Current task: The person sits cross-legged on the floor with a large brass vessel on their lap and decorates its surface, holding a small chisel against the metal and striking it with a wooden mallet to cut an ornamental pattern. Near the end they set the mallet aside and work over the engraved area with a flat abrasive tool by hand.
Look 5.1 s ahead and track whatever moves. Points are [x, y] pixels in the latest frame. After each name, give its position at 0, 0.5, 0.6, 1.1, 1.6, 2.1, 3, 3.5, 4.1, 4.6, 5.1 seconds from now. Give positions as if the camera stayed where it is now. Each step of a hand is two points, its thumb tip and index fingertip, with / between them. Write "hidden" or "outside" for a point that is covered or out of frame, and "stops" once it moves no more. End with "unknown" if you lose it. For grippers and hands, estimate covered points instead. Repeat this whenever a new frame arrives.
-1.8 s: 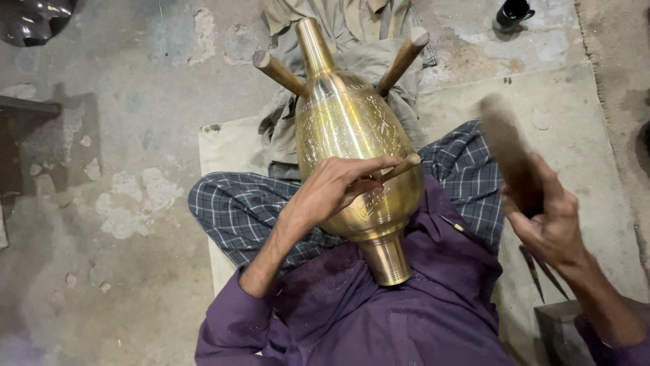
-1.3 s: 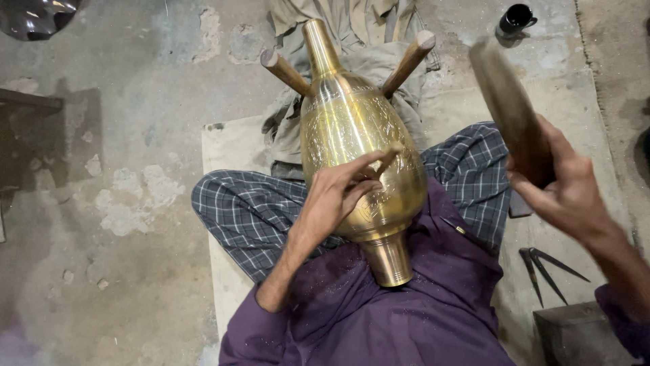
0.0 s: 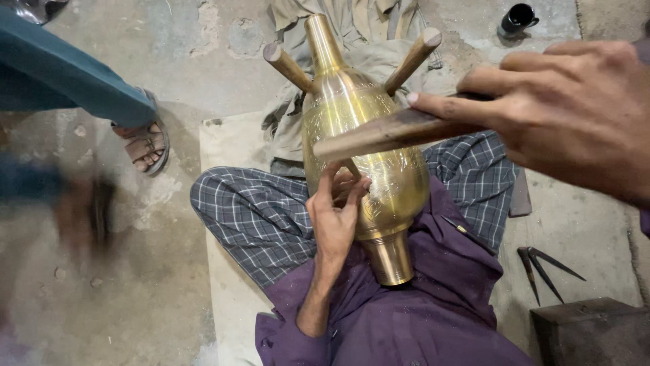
flat wooden mallet stick: [462, 114] [453, 116] [443, 110] [480, 113] [468, 110] [489, 126] [506, 184] [475, 190] [525, 170] [508, 176] [497, 170]
small metal chisel: [352, 170] [348, 175] [349, 173] [348, 167] [351, 166] [366, 157] [403, 178] [407, 184] [406, 180] [401, 179] [396, 173]
left hand: [364, 183]/[343, 156] [363, 185]/[338, 164] [363, 186]/[337, 160] [361, 182]/[337, 154] [365, 180]/[345, 156] [366, 173]/[363, 143] [376, 193]/[404, 168] [384, 195]/[410, 173] [382, 194]/[407, 166] [376, 195]/[401, 166] [377, 194]/[395, 161]
right hand: [487, 108]/[427, 98] [465, 118]/[414, 100] [474, 129]/[437, 92] [484, 130]/[445, 103] [482, 115]/[441, 91] [519, 151]/[494, 108] [501, 213]/[510, 175] [491, 209]/[493, 186] [492, 204]/[504, 188] [504, 203]/[522, 171] [511, 195]/[521, 162]

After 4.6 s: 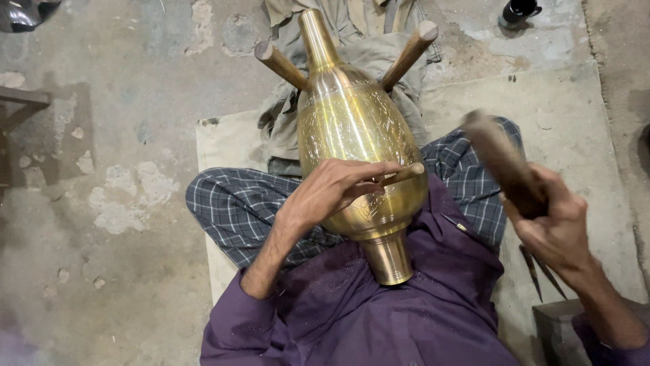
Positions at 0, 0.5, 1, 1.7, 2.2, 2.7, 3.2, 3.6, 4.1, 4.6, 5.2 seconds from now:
flat wooden mallet stick: [510, 171] [498, 165] [519, 145] [499, 96] [448, 83] [409, 116] [419, 122] [409, 115] [419, 103] [444, 99] [423, 98]
small metal chisel: [400, 176] [395, 170] [394, 172] [381, 161] [360, 159] [339, 179] [335, 183] [333, 183] [331, 182] [338, 179] [355, 162]
left hand: [375, 192]/[400, 163] [376, 191]/[393, 158] [376, 193]/[391, 160] [374, 186]/[376, 151] [367, 181]/[356, 153] [356, 187]/[332, 169] [354, 190]/[335, 177] [356, 189]/[330, 175] [352, 188]/[329, 175] [356, 188]/[324, 166] [362, 180]/[351, 155]
right hand: [506, 199]/[524, 166] [513, 190]/[523, 156] [521, 184]/[536, 133] [513, 144]/[515, 84] [484, 120]/[460, 60] [439, 116]/[380, 85] [433, 120]/[387, 99] [419, 118]/[369, 90] [434, 96]/[386, 74] [442, 100]/[393, 82] [476, 112]/[455, 78]

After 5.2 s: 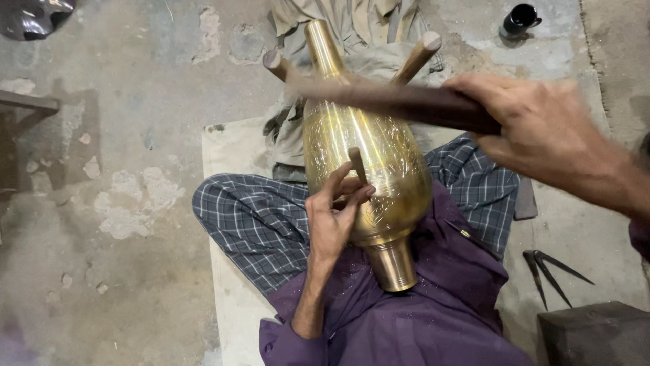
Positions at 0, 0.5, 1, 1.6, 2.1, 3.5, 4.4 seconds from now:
flat wooden mallet stick: [427, 106] [474, 120] [470, 160] [464, 165] [480, 168] [495, 129] [494, 146]
small metal chisel: [359, 169] [387, 174] [370, 165] [390, 175] [395, 178] [375, 172] [377, 185]
left hand: [366, 186]/[355, 161] [376, 198]/[382, 165] [366, 186]/[371, 153] [372, 196]/[389, 165] [378, 199]/[392, 167] [370, 192]/[371, 160] [369, 201]/[372, 173]
right hand: [479, 120]/[458, 86] [484, 165]/[489, 137] [497, 190]/[492, 155] [487, 204]/[472, 154] [496, 185]/[490, 149] [514, 171]/[509, 109] [527, 166]/[507, 120]

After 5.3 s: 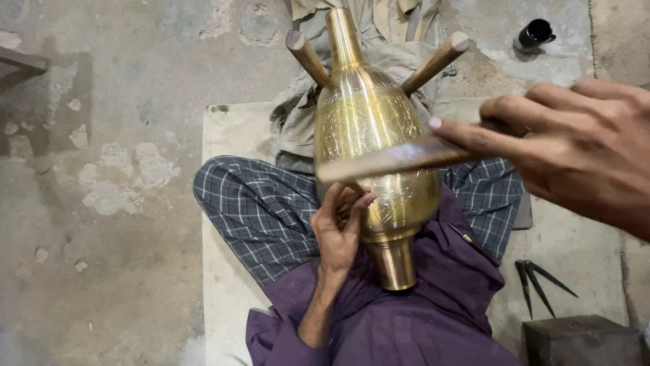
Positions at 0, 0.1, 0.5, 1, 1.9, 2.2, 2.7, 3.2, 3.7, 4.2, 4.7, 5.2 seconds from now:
flat wooden mallet stick: [467, 145] [450, 131] [456, 145] [447, 153] [456, 141] [447, 142] [448, 134] [461, 143] [480, 136] [490, 152] [489, 179] [505, 175]
small metal chisel: [355, 188] [352, 185] [350, 192] [346, 197] [344, 189] [346, 187] [351, 184] [354, 184] [363, 184] [375, 186] [376, 198] [375, 189]
left hand: [363, 198]/[346, 175] [362, 200]/[346, 176] [365, 199]/[355, 186] [363, 202]/[345, 187] [362, 197]/[339, 178] [364, 196]/[348, 179] [366, 197]/[345, 172] [364, 198]/[352, 177] [367, 199]/[358, 172] [371, 200]/[372, 171] [375, 205]/[381, 188] [368, 202]/[379, 178]
right hand: [512, 143]/[448, 130] [486, 151]/[448, 115] [489, 144]/[427, 132] [473, 154]/[415, 135] [504, 137]/[432, 129] [472, 145]/[421, 125] [488, 146]/[432, 111] [495, 152]/[452, 125] [517, 165]/[485, 114] [515, 183]/[497, 131] [518, 200]/[493, 165] [514, 196]/[499, 156]

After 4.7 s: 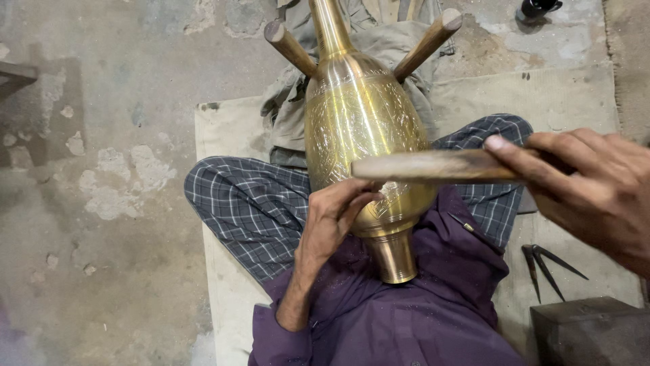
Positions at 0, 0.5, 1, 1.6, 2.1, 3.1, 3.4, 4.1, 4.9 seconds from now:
flat wooden mallet stick: [487, 167] [505, 160] [492, 149] [473, 156] [474, 158] [389, 294] [397, 293] stops
small metal chisel: [375, 188] [373, 180] [363, 170] [369, 187] [367, 188] [342, 222] [407, 261] [550, 181] [584, 158]
flat grey sharpening stone: [528, 203] [528, 203] [528, 203] [528, 203] [528, 203] [528, 203] [528, 203] [528, 203] [566, 139]
left hand: [375, 196]/[379, 178] [367, 193]/[376, 168] [366, 191]/[361, 157] [368, 196]/[367, 181] [366, 196]/[366, 177] [339, 236]/[340, 218] [376, 269]/[394, 252] [320, 149]/[319, 140] [316, 88]/[340, 80]
right hand: [523, 183]/[494, 149] [519, 179]/[501, 138] [524, 178]/[505, 131] [526, 164]/[471, 137] [520, 172]/[478, 140] [420, 307]/[391, 278] [430, 288]/[424, 237] [524, 169]/[551, 152] [541, 152]/[562, 137]

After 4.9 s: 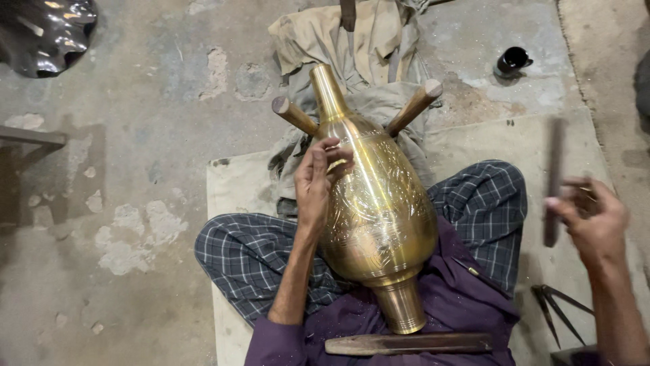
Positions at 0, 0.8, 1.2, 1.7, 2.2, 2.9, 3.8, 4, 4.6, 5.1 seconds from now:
small metal chisel: [579, 195] [459, 222] [460, 264] [457, 268] [452, 267] [463, 271] [466, 266] [442, 249] [467, 268] [456, 264]
flat grey sharpening stone: [554, 183] [380, 201] stops
left hand: [319, 144]/[340, 135] [306, 161]/[350, 164] [313, 166]/[346, 167] [314, 172]/[345, 173] [317, 173]/[347, 174] [323, 172]/[352, 173] stops
right hand: [536, 191]/[555, 176] [444, 232]/[438, 205] [451, 273]/[442, 254] [444, 276]/[436, 258] [442, 275]/[432, 258] [453, 279]/[439, 258] [456, 272]/[444, 252] [440, 260]/[429, 244] [452, 271]/[439, 251] [444, 269]/[433, 252]

